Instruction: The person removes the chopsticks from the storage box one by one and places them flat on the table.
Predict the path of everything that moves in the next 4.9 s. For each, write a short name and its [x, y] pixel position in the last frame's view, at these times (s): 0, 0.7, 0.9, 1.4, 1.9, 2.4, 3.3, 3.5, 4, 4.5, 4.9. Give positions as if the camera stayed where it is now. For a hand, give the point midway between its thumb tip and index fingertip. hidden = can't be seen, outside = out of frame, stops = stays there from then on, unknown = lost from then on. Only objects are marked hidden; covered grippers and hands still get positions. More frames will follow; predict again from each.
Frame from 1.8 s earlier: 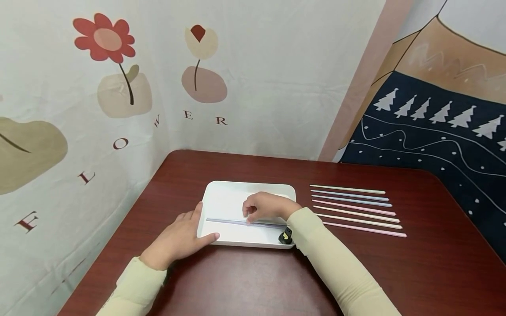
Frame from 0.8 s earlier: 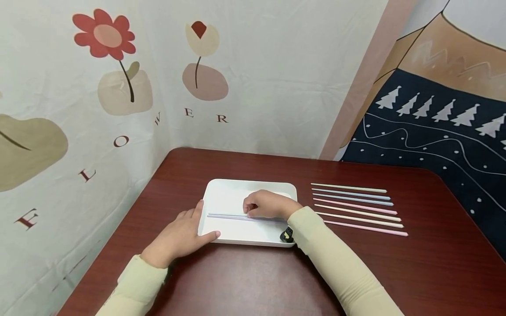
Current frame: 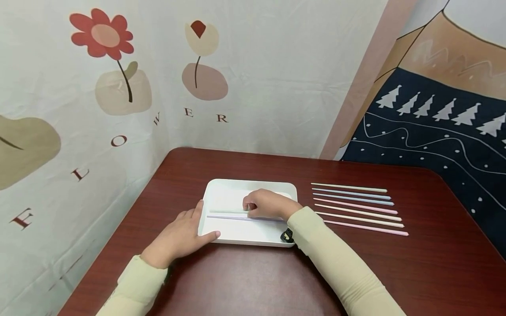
pale green chopstick: [250, 213] [247, 205] [246, 202] [256, 197] [280, 195] [317, 201] [364, 228] [366, 232] [364, 234] stops
right hand: [242, 214] [239, 205] [238, 203] [248, 198] [272, 197] [310, 204] [354, 231] [356, 234] [352, 236] [350, 235] [338, 221]

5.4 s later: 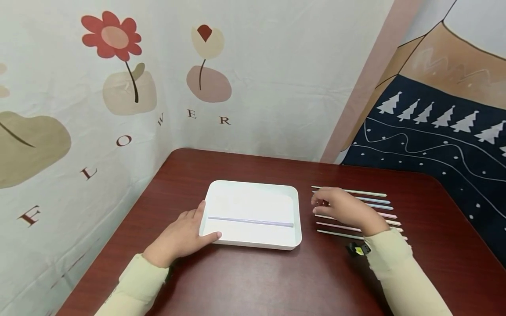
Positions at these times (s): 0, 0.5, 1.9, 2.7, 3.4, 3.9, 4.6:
lavender chopstick: [251, 221] [251, 221] [250, 220] [249, 215] [246, 204] [259, 199] [319, 204]
right hand: [307, 211] [275, 201] [241, 222] [240, 216] [238, 206] [251, 200] [311, 207]

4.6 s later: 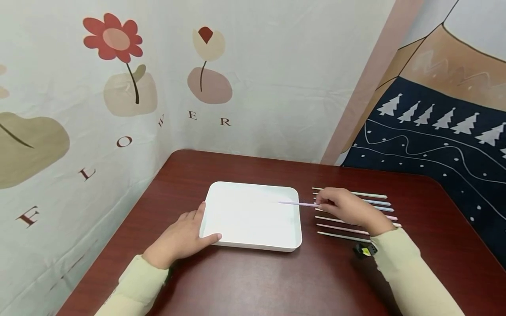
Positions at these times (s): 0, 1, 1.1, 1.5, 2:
lavender chopstick: [320, 205] [375, 236] [376, 239] [375, 245] [371, 250]
right hand: [311, 208] [367, 240] [367, 242] [363, 246] [357, 252]

